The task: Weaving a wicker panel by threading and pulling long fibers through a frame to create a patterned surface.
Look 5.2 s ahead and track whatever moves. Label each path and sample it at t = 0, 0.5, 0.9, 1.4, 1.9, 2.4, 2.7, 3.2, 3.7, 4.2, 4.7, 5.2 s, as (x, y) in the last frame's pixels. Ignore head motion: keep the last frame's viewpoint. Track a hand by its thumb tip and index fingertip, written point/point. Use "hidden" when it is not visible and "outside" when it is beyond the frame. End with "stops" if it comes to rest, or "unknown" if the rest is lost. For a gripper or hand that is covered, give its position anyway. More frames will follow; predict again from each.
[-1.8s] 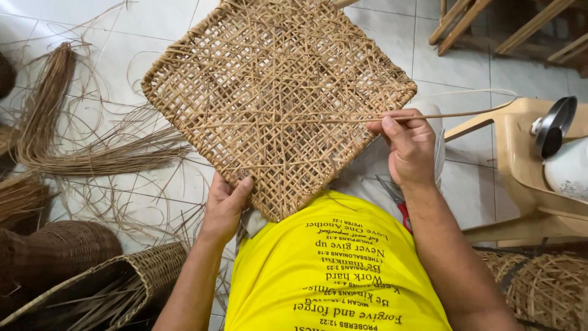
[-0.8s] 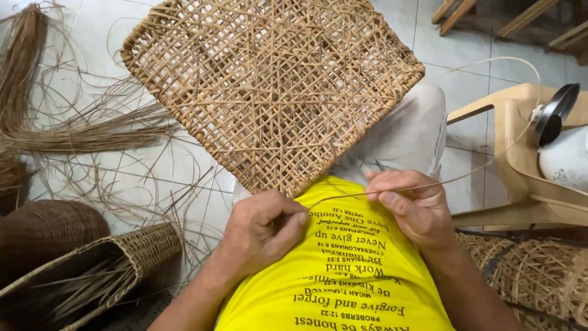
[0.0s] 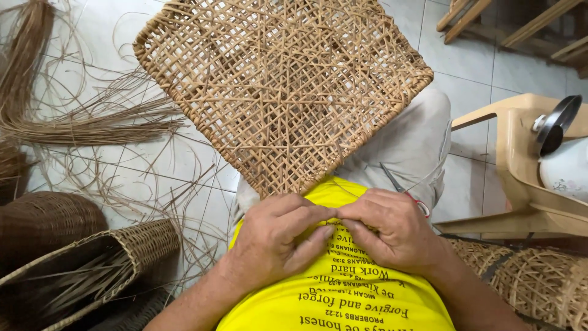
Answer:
long thin wicker strand: (412, 188) (429, 180) (454, 180) (466, 178) (470, 178) (465, 181) (465, 177) (462, 177) (480, 211) (501, 165) (502, 141) (503, 122)
left hand: (331, 228)/(333, 216) (340, 246)/(339, 228) (349, 241)/(346, 230) (345, 246)/(343, 235) (349, 242)/(345, 233) (336, 243)/(334, 229) (343, 252)/(336, 238) (286, 196)/(286, 203) (315, 210)/(312, 209) (278, 195)/(278, 187) (244, 169)/(234, 156) (250, 168)/(234, 153)
right hand: (345, 224)/(332, 213) (340, 235)/(335, 223) (346, 233)/(342, 221) (342, 237)/(339, 226) (342, 235)/(343, 222) (339, 230)/(339, 225) (332, 238)/(344, 230) (359, 253)/(361, 246) (369, 212)/(346, 200) (379, 166)/(369, 156) (385, 126)/(379, 119) (394, 118)/(385, 112)

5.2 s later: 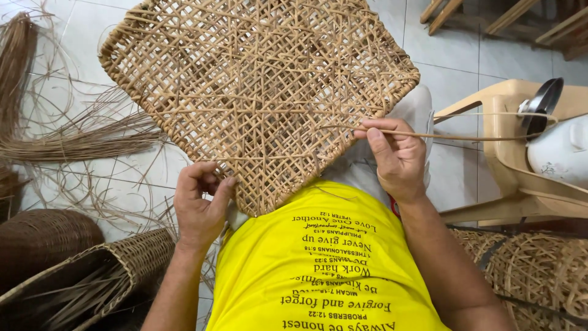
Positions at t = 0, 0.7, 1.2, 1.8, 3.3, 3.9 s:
long thin wicker strand: (482, 139) (480, 133) (472, 140) (469, 149) (471, 156) (451, 171)
left hand: (229, 177)/(212, 164) (225, 177)/(190, 170) (212, 177)/(191, 164) (235, 188)/(220, 163) (242, 187)/(238, 169) (241, 189)/(234, 167)
right hand: (372, 129)/(364, 123) (371, 131)/(361, 126) (374, 133)/(367, 126) (370, 147)/(362, 141) (369, 149)/(363, 142) (356, 160)/(348, 153)

